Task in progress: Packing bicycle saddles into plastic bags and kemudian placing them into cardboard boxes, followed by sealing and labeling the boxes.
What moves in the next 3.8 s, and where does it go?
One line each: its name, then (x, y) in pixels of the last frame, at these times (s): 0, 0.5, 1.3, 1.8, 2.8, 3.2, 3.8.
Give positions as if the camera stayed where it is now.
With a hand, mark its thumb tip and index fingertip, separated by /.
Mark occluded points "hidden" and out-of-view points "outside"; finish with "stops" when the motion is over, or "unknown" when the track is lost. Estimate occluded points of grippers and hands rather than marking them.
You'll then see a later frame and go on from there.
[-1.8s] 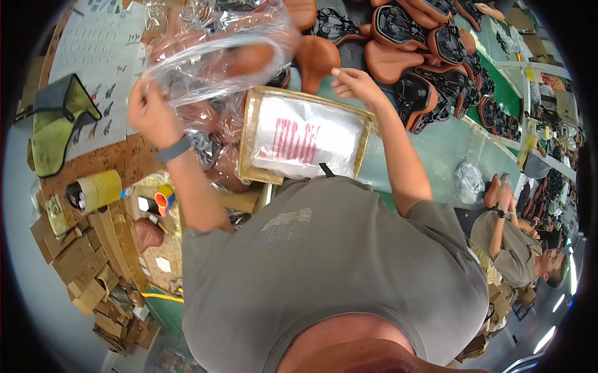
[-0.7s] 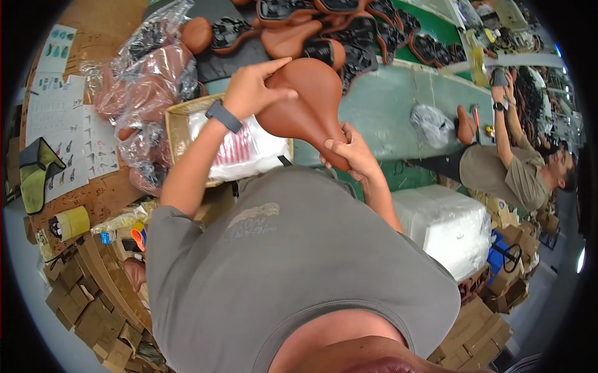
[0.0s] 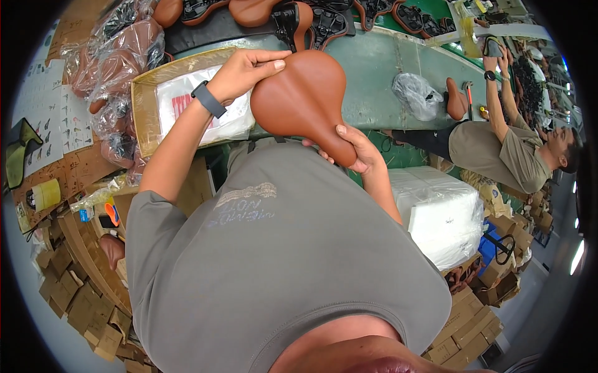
brown bicycle saddle: (304, 101) (308, 110) (273, 83) (218, 40) (86, 101) stops
brown bicycle saddle: (293, 24) (293, 24) (293, 24) (294, 23) (296, 21) (293, 38) (295, 90)
clear plastic bag: hidden hidden (207, 106) (186, 104) (87, 102) stops
left hand: (285, 66)/(291, 57) (255, 74)/(259, 71) (219, 102)/(222, 103) (122, 118)/(124, 113) (114, 93)/(99, 96) (212, 113)/(214, 99) (218, 108)/(219, 105)
right hand: (337, 124)/(320, 119) (333, 115)/(332, 113) (269, 116)/(271, 109) (194, 76)/(194, 73) (292, 50)/(308, 42) (300, 64)/(314, 52) (296, 125)/(300, 108)

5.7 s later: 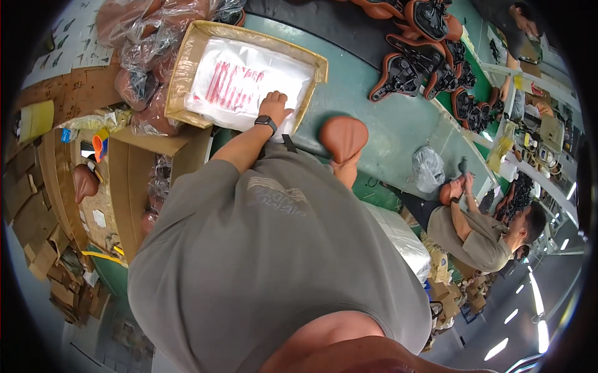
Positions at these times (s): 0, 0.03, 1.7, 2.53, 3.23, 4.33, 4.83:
brown bicycle saddle: (397, 76) (397, 76) (397, 76) (355, 129) (353, 139) (204, 55) (123, 68)
clear plastic bag: hidden hidden hidden (242, 85) (241, 87) (195, 81) (126, 70)
left hand: (287, 102)/(283, 102) (287, 104)/(284, 103) outside (283, 99)/(278, 98) (264, 89)/(266, 89) (196, 167)/(197, 164) (144, 88)/(127, 93)
right hand: (332, 158)/(361, 149) (332, 160)/(361, 150) (339, 19)/(368, 7) (343, 145)/(360, 137) (340, 158)/(342, 152) (209, 105)/(224, 75) (308, 5)/outside

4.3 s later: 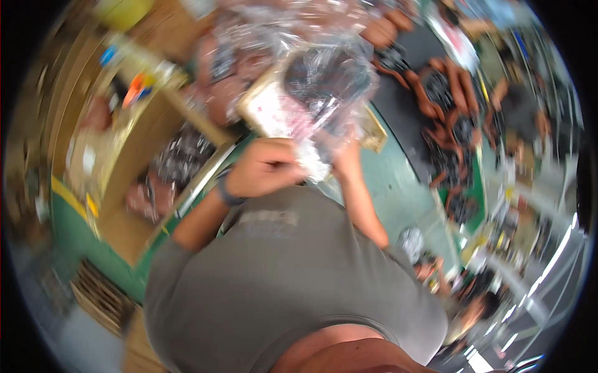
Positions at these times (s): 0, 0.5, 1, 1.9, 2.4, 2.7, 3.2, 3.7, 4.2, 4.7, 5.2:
brown bicycle saddle: (327, 86) (217, 36) (233, 59) stops
brown bicycle saddle: (392, 60) (392, 60) (379, 100) (391, 185) (360, 124) (373, 101) (414, 109) outside hidden hidden hidden
brown bicycle saddle: (378, 33) (378, 33) (378, 33) (378, 33) (378, 33) (378, 33) (378, 33) (378, 33) (391, 111) (373, 192) (385, 182)
clear plastic bag: (320, 104) (224, 36) (230, 58) stops
clear plastic bag: hidden hidden (318, 112) (308, 122) (311, 133) (319, 118) (361, 65) outside hidden hidden hidden
clear plastic bag: hidden hidden hidden hidden hidden hidden hidden hidden hidden (303, 122) (313, 130)
left hand: (301, 177)/(297, 174) (225, 68)/(205, 61) (314, 119)/(314, 114) (324, 130)/(322, 130) (278, 106)/(287, 101) (327, 112)/(326, 107) (354, 35)/(357, 39) outside (330, 39)/(334, 33) (326, 144)/(323, 144) (322, 144)/(319, 143)
right hand: (316, 130)/(329, 111) (390, 84)/(411, 70) (380, 105)/(393, 103) (367, 202)/(380, 195) (350, 150)/(349, 141) (365, 141)/(350, 127) (387, 133)/(389, 120) (397, 32)/(406, 46) (391, 123)/(393, 125) (359, 212)/(382, 199) (356, 203)/(360, 189)

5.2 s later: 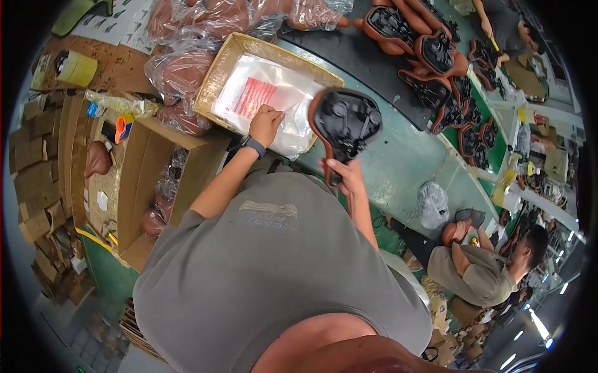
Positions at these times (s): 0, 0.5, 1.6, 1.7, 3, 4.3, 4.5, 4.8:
brown bicycle saddle: (345, 126) (327, 64) (360, 2) (373, 1) hidden hidden hidden hidden
brown bicycle saddle: hidden hidden (438, 87) (438, 87) (364, 163) outside outside outside
clear plastic bag: (269, 104) (244, 87) outside outside hidden hidden hidden hidden
clear plastic bag: hidden hidden hidden hidden (275, 104) outside outside outside
left hand: (282, 115)/(281, 115) (188, 71)/(204, 66) (365, 6)/(368, 3) outside (302, 123)/(298, 121) outside outside (296, 112)/(305, 89)
right hand: (327, 161)/(331, 146) (318, 105)/(317, 99) (343, 42)/(379, 28) (355, 17)/(352, 22) (355, 192)/(360, 177) (350, 20)/(347, 19) (305, 5)/outside (366, 125)/(375, 109)

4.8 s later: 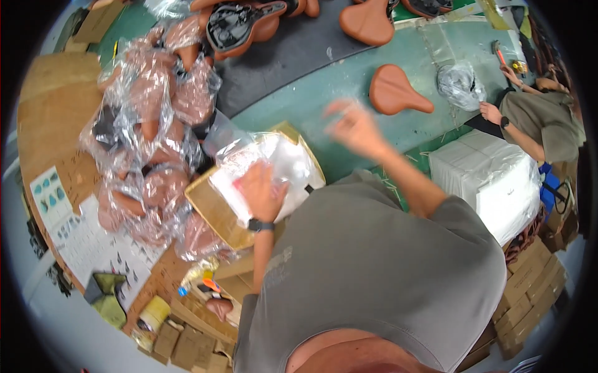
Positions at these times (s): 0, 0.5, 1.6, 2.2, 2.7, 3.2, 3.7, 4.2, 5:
brown bicycle saddle: (395, 91) (400, 97) (384, 157) (288, 169) (299, 151) (281, 153) (298, 104) (238, 87) (279, 74)
brown bicycle saddle: (367, 22) (367, 22) (367, 22) (367, 22) (367, 22) (367, 22) (367, 22) (367, 25) (369, 145)
clear plastic bag: hidden (267, 187) (262, 188) (253, 202) (253, 211) (250, 209) (280, 99) (238, 94) (279, 75)
left hand: (285, 184)/(269, 165) (296, 159)/(260, 160) (292, 164)/(290, 166) (293, 193)/(296, 188) (255, 222)/(258, 221) (296, 205)/(304, 197) (285, 122)/(288, 113) (242, 162)/(221, 158) (303, 158)/(296, 158)
right hand: (338, 131)/(329, 110) (396, 124)/(418, 106) (384, 167)/(379, 171) (304, 204)/(298, 186) (311, 212)/(302, 188) (300, 205)/(291, 186) (326, 138)/(329, 88) (370, 4)/(404, 4) (371, 163)/(371, 165)

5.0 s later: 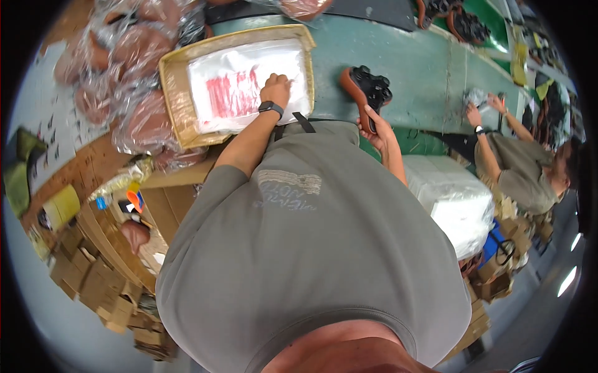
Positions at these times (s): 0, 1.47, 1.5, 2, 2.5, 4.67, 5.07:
brown bicycle saddle: (366, 92) outside outside outside outside hidden hidden
brown bicycle saddle: outside outside outside outside outside (198, 184) (146, 227)
clear plastic bag: (248, 89) outside outside outside outside hidden hidden
clear plastic bag: hidden hidden hidden hidden (246, 63) (183, 196) (149, 226)
left hand: (291, 81)/(283, 79) outside outside outside (213, 57)/(208, 49) (184, 243)/(182, 237) (171, 233)/(166, 227)
right hand: (363, 107)/(359, 112) (350, 1)/outside outside (304, 2)/outside outside (228, 185)/(192, 167) (167, 193)/(154, 185)

